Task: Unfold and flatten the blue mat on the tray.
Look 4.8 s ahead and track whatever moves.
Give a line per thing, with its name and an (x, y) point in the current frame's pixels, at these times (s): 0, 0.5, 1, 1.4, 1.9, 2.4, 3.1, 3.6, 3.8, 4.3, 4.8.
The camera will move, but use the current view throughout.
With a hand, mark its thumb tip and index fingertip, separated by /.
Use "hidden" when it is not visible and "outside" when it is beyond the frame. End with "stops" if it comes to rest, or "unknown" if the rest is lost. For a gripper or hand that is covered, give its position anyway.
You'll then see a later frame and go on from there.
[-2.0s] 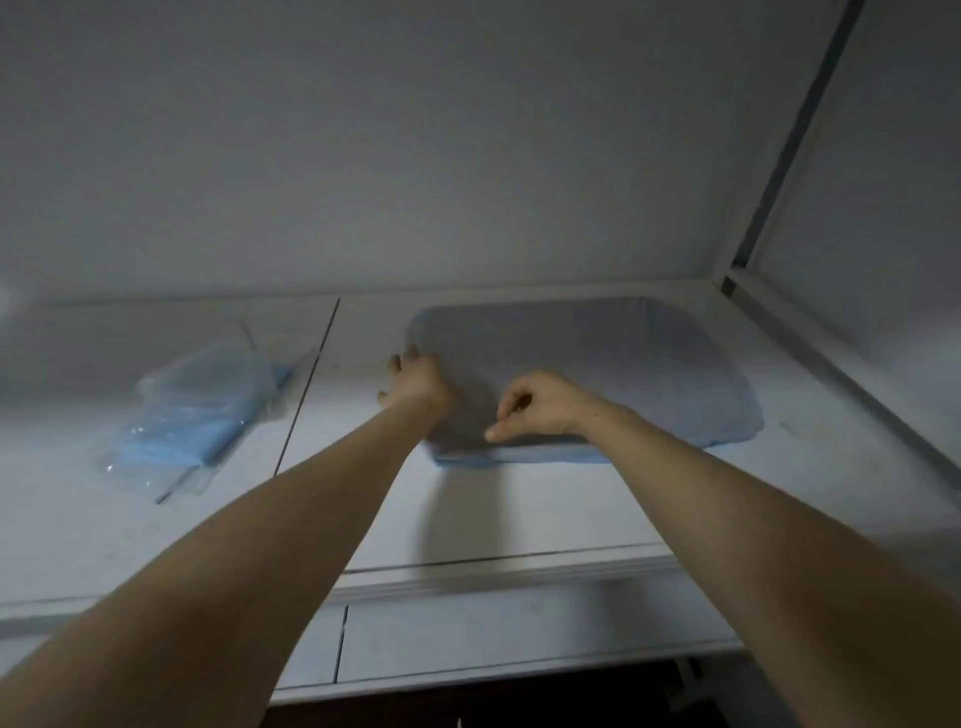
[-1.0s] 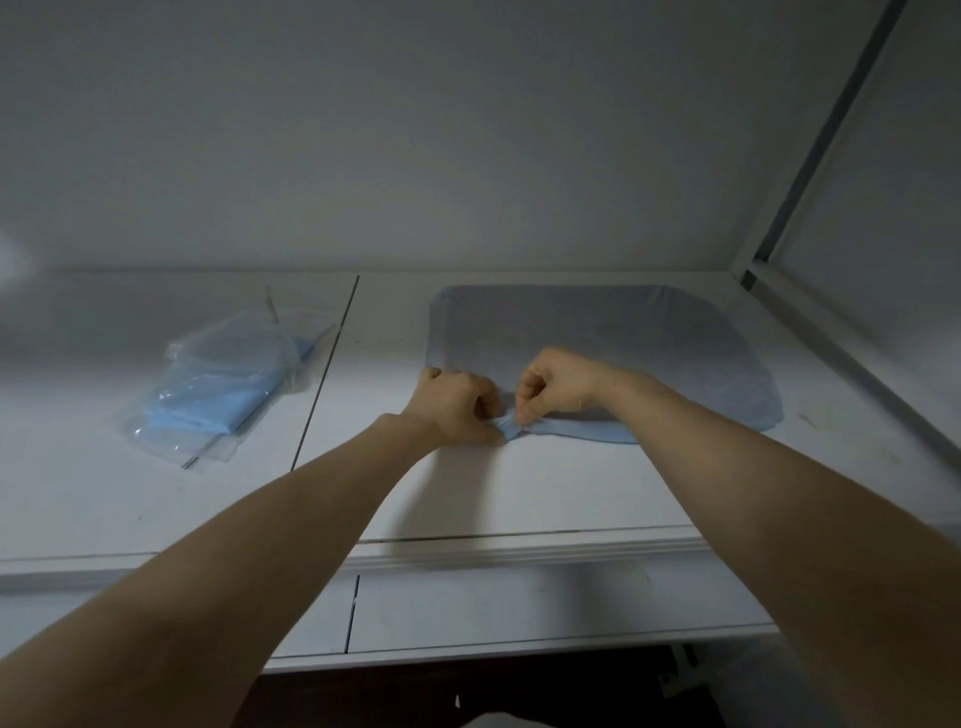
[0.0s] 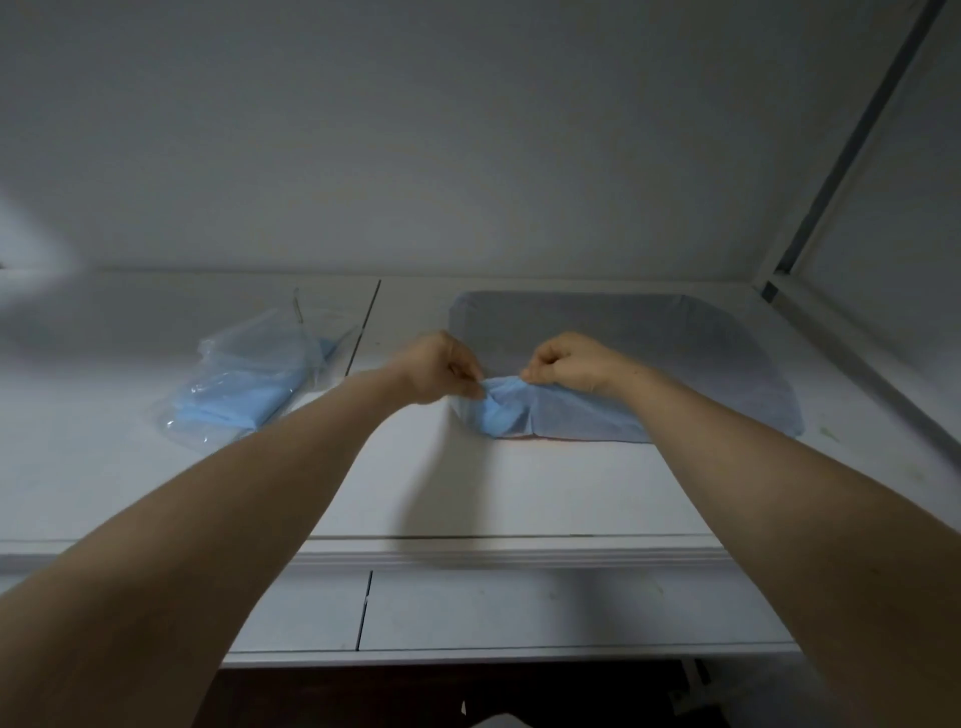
light blue mat: (623, 353) (622, 360) (619, 356) (622, 343) (623, 355) (610, 366) (594, 351) (619, 335) (615, 337) (620, 334) (621, 332)
left hand: (477, 398)/(475, 384) (506, 403)/(487, 387) (448, 364)/(446, 363) (415, 369)/(413, 360) (526, 409)/(533, 391) (524, 422)/(528, 407) (713, 426)/(700, 410) (702, 438)/(684, 424) (755, 425)/(742, 396) (750, 415)/(738, 403) (745, 419)/(737, 403)
right hand: (520, 379)/(530, 385) (520, 399)/(518, 398) (520, 416)/(521, 414) (536, 364)/(533, 372) (550, 413)/(545, 407) (663, 408)/(661, 381) (713, 428)/(729, 411) (748, 423)/(752, 422) (767, 412)/(778, 408) (803, 402)/(805, 401) (829, 407)/(819, 398)

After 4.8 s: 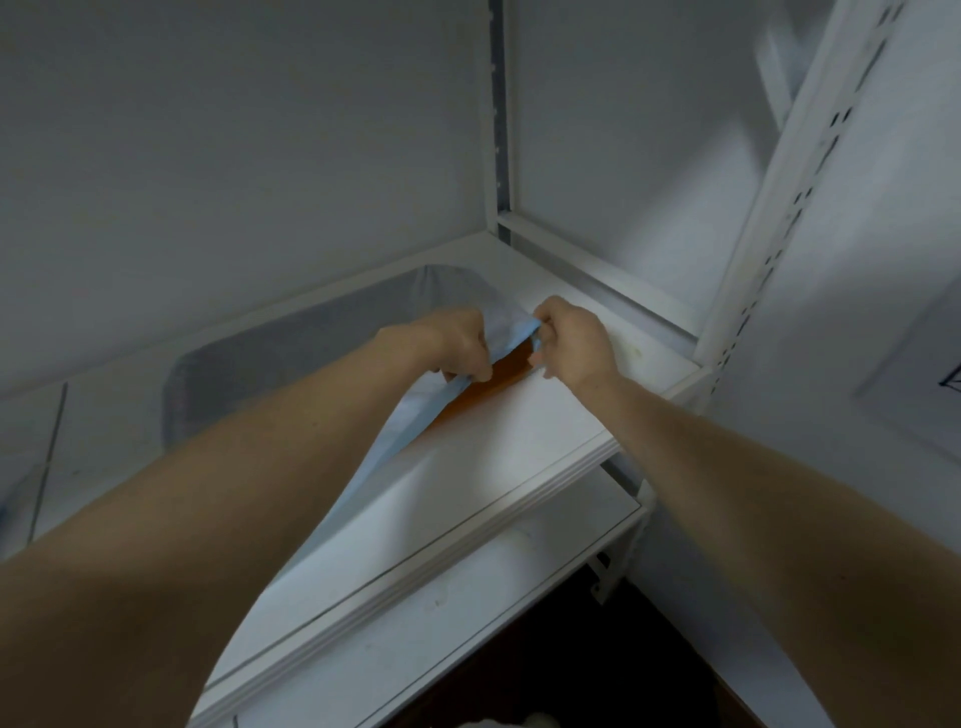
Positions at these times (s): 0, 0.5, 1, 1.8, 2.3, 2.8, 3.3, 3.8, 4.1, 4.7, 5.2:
light blue mat: (342, 342) (349, 370) (345, 373) (342, 363) (352, 353) (388, 351) (406, 393) (421, 416) (420, 416) (412, 427) (419, 426)
left hand: (484, 378)/(476, 364) (502, 390)/(495, 354) (495, 371)/(497, 356) (498, 393)/(493, 390) (502, 363)/(495, 379) (509, 347)/(506, 349) (468, 329)/(463, 334) (476, 328)/(479, 325) (488, 326)/(486, 332) (444, 302)/(443, 308) (439, 291)/(435, 300)
right hand: (549, 332)/(541, 327) (564, 351)/(564, 353) (550, 362)/(548, 347) (563, 291)/(569, 303) (542, 320)/(548, 329) (568, 286)/(567, 294) (483, 312)/(506, 305) (523, 330)/(527, 334) (521, 331)/(528, 327) (503, 292)/(511, 299) (505, 291)/(511, 290)

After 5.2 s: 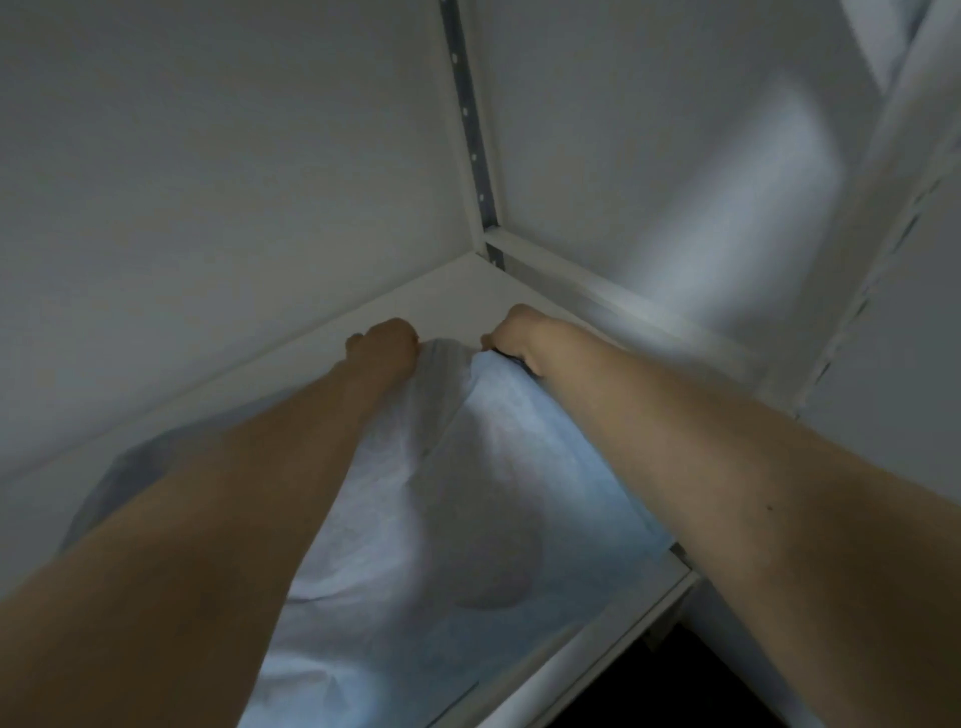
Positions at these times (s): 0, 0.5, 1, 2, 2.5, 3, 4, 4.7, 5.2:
light blue mat: (398, 518) (396, 518) (392, 513) (396, 506) (393, 505) (364, 542) (334, 556) (309, 563) (315, 563)
left hand: (410, 343)/(409, 352) (405, 343)/(409, 339) (368, 314)/(369, 314) (418, 340)/(410, 305) (368, 325)/(360, 281) (218, 431)/(220, 409) (159, 440)/(171, 448) (112, 400)/(132, 424) (141, 434)/(144, 437)
right hand: (491, 337)/(501, 332) (479, 344)/(482, 337) (499, 299)/(477, 290) (473, 280)/(465, 283) (500, 290)/(510, 281) (354, 362)/(335, 352) (301, 389)/(293, 385) (256, 388)/(255, 388) (240, 422)/(247, 415)

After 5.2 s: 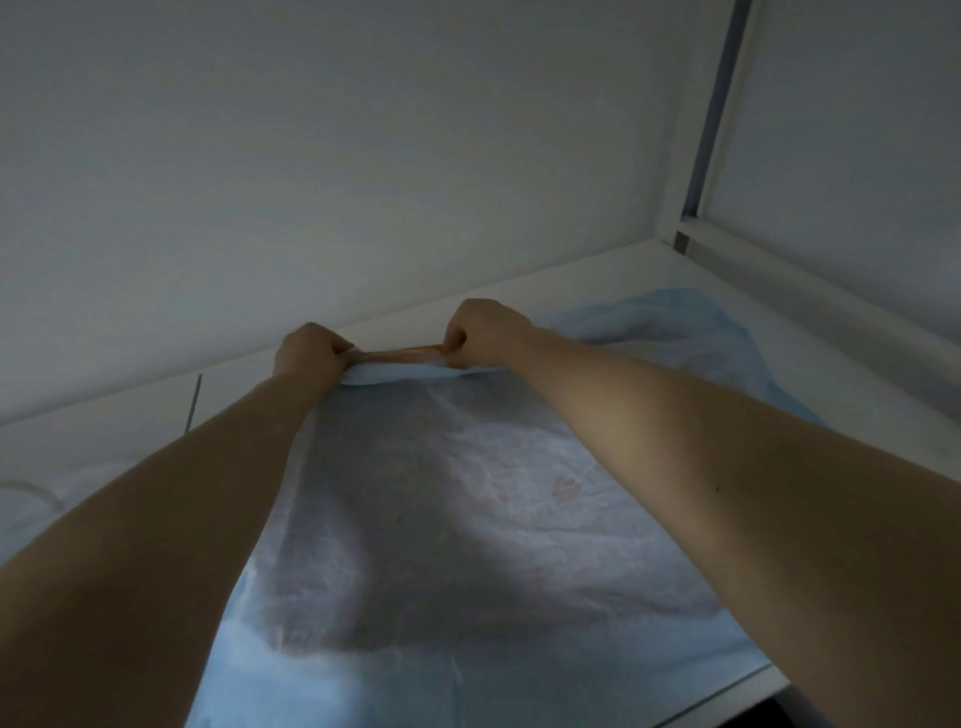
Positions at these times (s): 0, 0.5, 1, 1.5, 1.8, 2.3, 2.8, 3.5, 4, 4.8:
light blue mat: (488, 510) (485, 508) (479, 504) (489, 503) (520, 502) (552, 485) (537, 514) (551, 502) (566, 516) (567, 606)
left hand: (353, 347)/(348, 351) (326, 321)/(348, 299) (290, 308)/(282, 327) (293, 374)/(267, 355) (305, 434)/(291, 425) (302, 487)/(269, 474) (325, 439)/(318, 406) (366, 426)/(318, 407) (437, 505)/(426, 459) outside
right hand: (447, 357)/(447, 351) (454, 307)/(449, 307) (475, 284)/(470, 280) (464, 329)/(444, 306) (455, 380)/(436, 361) (457, 464)/(443, 462) (484, 406)/(479, 405) (481, 361)/(498, 347) (487, 459)/(463, 452) (597, 717)/outside

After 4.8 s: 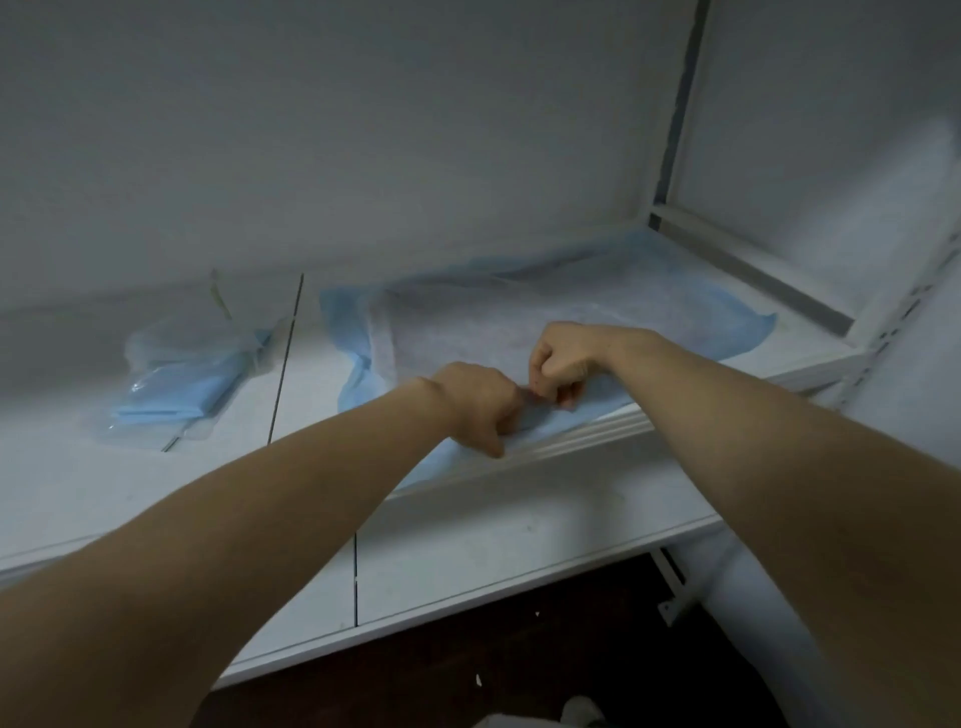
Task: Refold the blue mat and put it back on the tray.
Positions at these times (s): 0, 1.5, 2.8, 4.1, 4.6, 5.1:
light blue mat: (533, 330) (519, 313) (540, 302) (522, 290) (528, 281) (532, 274)
left hand: (507, 446)/(507, 421) (347, 350)/(325, 348) (439, 327)/(442, 326) (632, 293)/(617, 278) (664, 240)/(640, 258) (649, 254)/(636, 262)
right hand: (544, 396)/(539, 398) (515, 279)/(520, 283) (499, 329)/(490, 327) (722, 257)/(713, 262) (704, 237)/(708, 246) (720, 247)/(719, 239)

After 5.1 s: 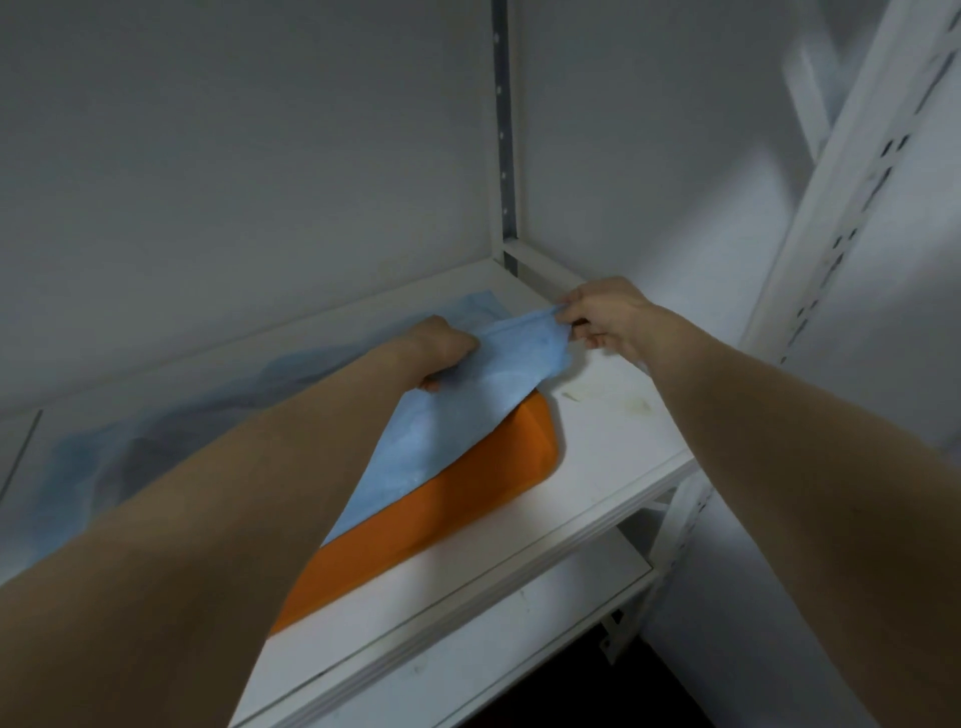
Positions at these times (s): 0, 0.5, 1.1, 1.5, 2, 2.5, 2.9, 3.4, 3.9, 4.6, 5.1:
light blue mat: (323, 398) (315, 412) (309, 420) (306, 418) (317, 428) (301, 435) (292, 440) (340, 443) (371, 450) stops
orange plastic tray: (435, 498) (435, 498) (435, 498) (435, 498) (435, 498) (435, 498) (435, 498) (435, 498) (418, 587) (460, 573) (460, 573)
left hand: (474, 342)/(460, 355) (522, 364)/(517, 331) (517, 346)/(516, 333) (523, 345)/(517, 326) (483, 386)/(492, 375) (453, 425)/(424, 411) (434, 414)/(410, 398) (410, 386)/(402, 381) (404, 349)/(402, 340) (368, 358)/(362, 346) (364, 330)/(359, 326)
right hand: (557, 320)/(554, 313) (545, 295)/(546, 299) (564, 269)/(557, 322) (561, 294)/(570, 301) (585, 321)/(559, 322) (515, 365)/(510, 374) (506, 342)/(501, 334) (482, 374)/(503, 365) (546, 315)/(552, 322) (519, 319)/(515, 312) (537, 298)/(534, 298)

